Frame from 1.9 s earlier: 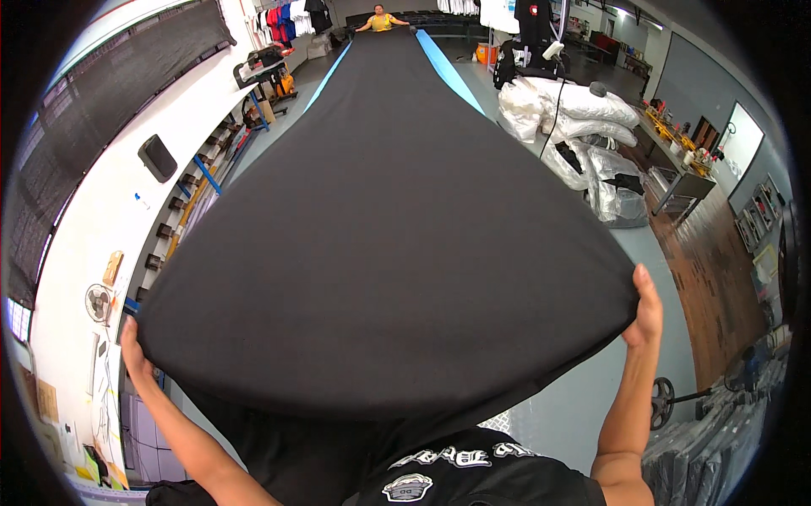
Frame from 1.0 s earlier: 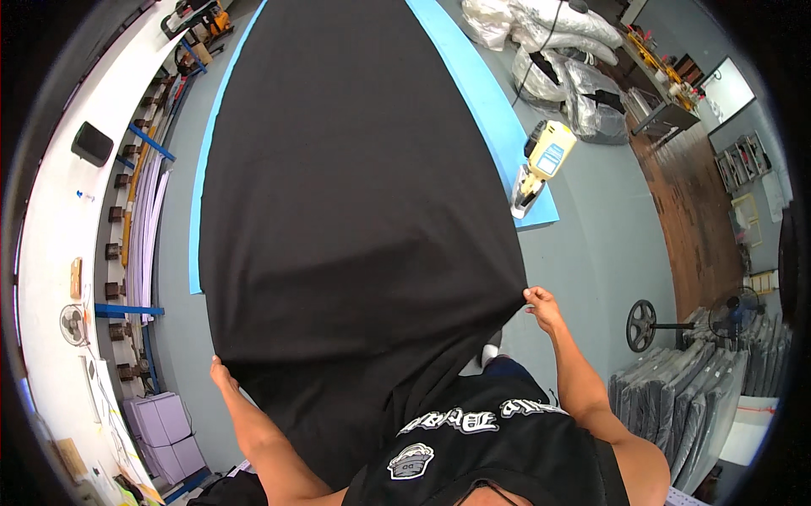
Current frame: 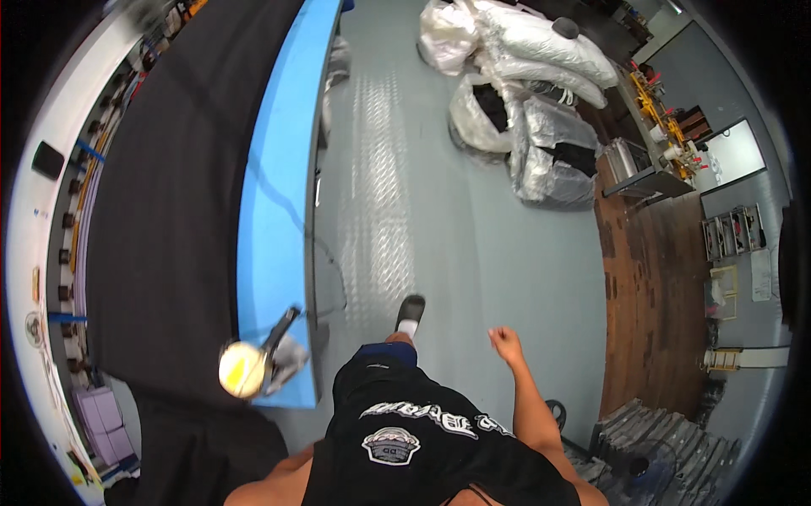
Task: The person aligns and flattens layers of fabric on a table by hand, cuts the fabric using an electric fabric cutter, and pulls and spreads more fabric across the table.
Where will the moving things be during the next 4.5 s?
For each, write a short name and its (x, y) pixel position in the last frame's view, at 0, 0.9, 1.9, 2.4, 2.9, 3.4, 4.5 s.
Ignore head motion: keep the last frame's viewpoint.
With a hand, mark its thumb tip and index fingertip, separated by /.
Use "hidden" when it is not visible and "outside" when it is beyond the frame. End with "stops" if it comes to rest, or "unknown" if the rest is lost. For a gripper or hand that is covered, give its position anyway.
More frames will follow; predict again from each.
long black fabric sheet: (171, 215) (171, 215) (171, 215) (171, 215) (171, 215) (171, 215) outside
left hand: (323, 436)/(313, 435) outside outside outside outside outside outside
right hand: (492, 334)/(496, 342) (511, 84)/(513, 90) (460, 33)/(458, 38) (457, 16)/(459, 20) outside outside outside

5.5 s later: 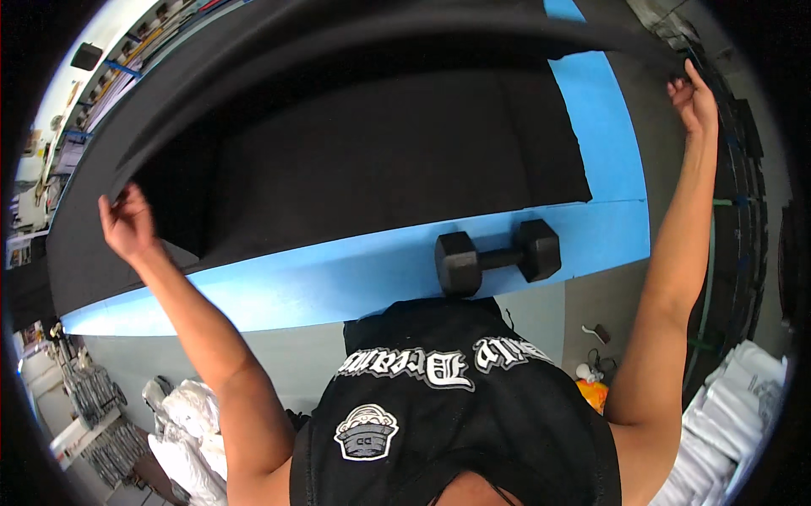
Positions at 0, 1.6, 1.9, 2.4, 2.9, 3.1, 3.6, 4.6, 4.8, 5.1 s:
long black fabric sheet: (329, 82) (363, 152) (365, 149) (371, 146) (343, 155) (323, 160) (318, 174) (279, 200) stops
left hand: (103, 199)/(106, 187) (207, 250)/(211, 260) (208, 254)/(211, 264) (208, 250)/(211, 261) (211, 253)/(215, 265) (213, 253)/(218, 266) (218, 257)/(223, 274) (211, 251)/(218, 268) (227, 253)/(232, 272) (230, 252)/(232, 274)
right hand: (687, 65)/(684, 69) (529, 196)/(537, 206) (552, 184)/(557, 195) (529, 197)/(536, 206) (530, 198)/(541, 195) (497, 153)/(512, 128) (489, 169)/(508, 145) (464, 185)/(473, 154) unknown

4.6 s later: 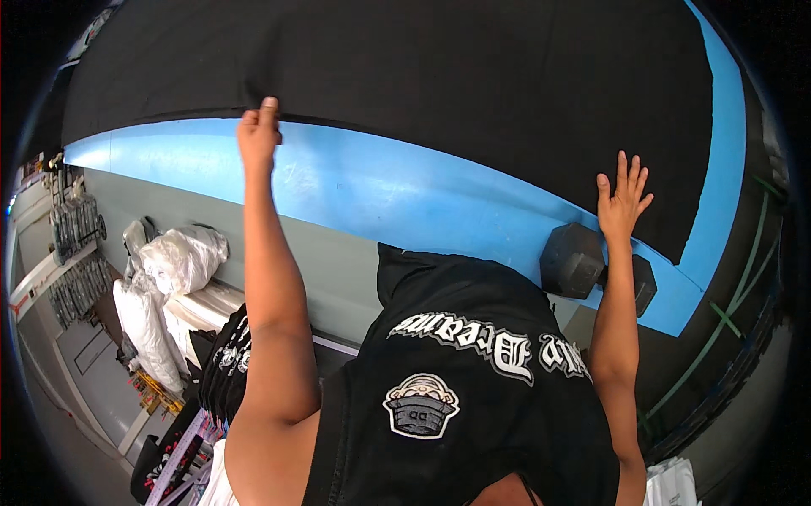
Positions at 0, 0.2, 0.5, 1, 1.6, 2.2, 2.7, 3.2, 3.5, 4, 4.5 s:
long black fabric sheet: (393, 70) (385, 73) (390, 66) (462, 52) (462, 52) (462, 52) (462, 52) (462, 52) (462, 52) (287, 35) (241, 50)
black hex dumbbell: (599, 272) (599, 272) (599, 272) (599, 272) (599, 272) (586, 260) (617, 201) stops
left hand: (272, 96)/(272, 120) (291, 105)/(286, 131) (297, 105)/(286, 133) (443, 103)/(433, 63) (547, 147)/(543, 103) (477, 104)/(466, 68) (473, 110)/(462, 74) (496, 117)/(482, 78) (293, 101)/(287, 89) (224, 90)/(229, 88) (143, 102)/(141, 105)

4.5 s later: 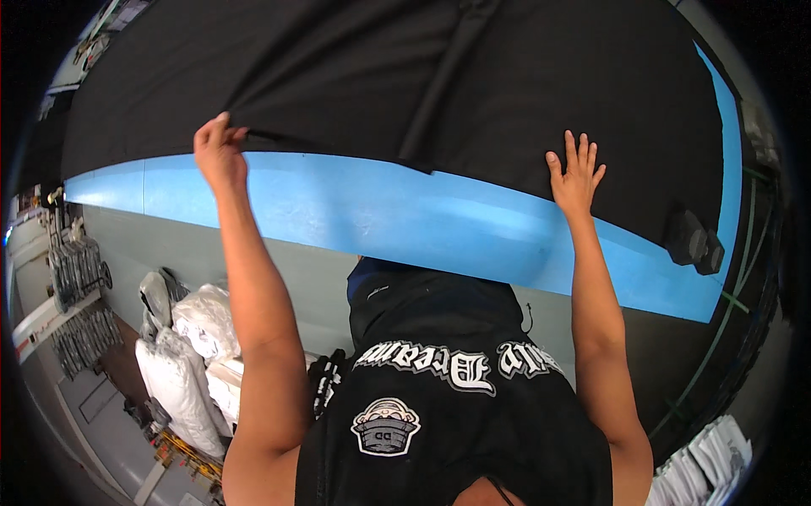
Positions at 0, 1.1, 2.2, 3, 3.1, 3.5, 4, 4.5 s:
long black fabric sheet: (387, 76) (356, 101) (359, 107) (377, 89) stops
left hand: (223, 115)/(217, 119) (245, 135)/(242, 163) (251, 136)/(244, 165) (367, 174)/(384, 126) (364, 173)/(382, 125) (343, 180)/(356, 120) (322, 165)/(329, 117) (192, 151)/(193, 140)

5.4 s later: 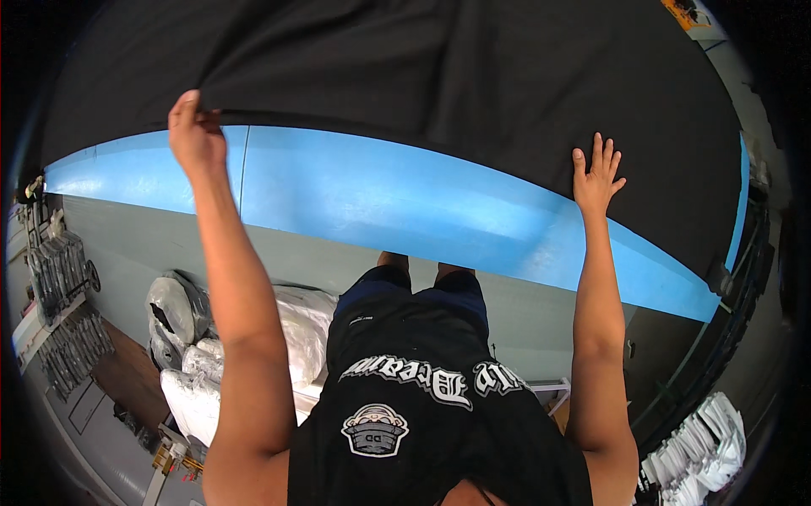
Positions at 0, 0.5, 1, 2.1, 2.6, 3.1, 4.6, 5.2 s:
long black fabric sheet: (412, 70) (397, 79) (398, 83) (401, 80) (447, 67) (447, 67) (214, 81) (211, 86)
left hand: (191, 96)/(191, 94) (257, 110)/(219, 99) (226, 98)/(210, 93) (219, 107)/(215, 107) (402, 154)/(430, 100) (407, 153)/(431, 103) (125, 129)/(133, 131) (134, 128)/(136, 150)

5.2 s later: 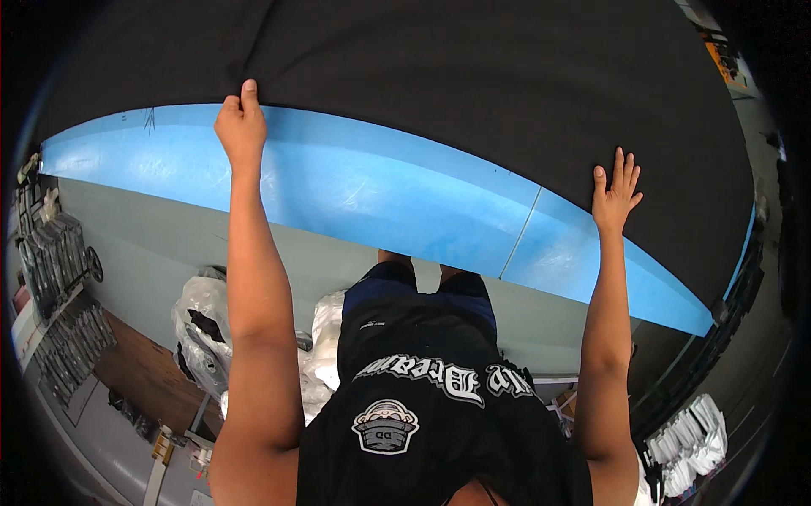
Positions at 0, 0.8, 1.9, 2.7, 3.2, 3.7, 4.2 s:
long black fabric sheet: (431, 70) (444, 71) (462, 56) (295, 4) (283, 32) (280, 40) (278, 42)
left hand: (254, 79)/(247, 116) (253, 84)/(241, 117) (432, 144)/(462, 85) (192, 69)/(201, 87) (130, 92)/(145, 92) (127, 94)/(130, 105) (140, 92)/(142, 106)

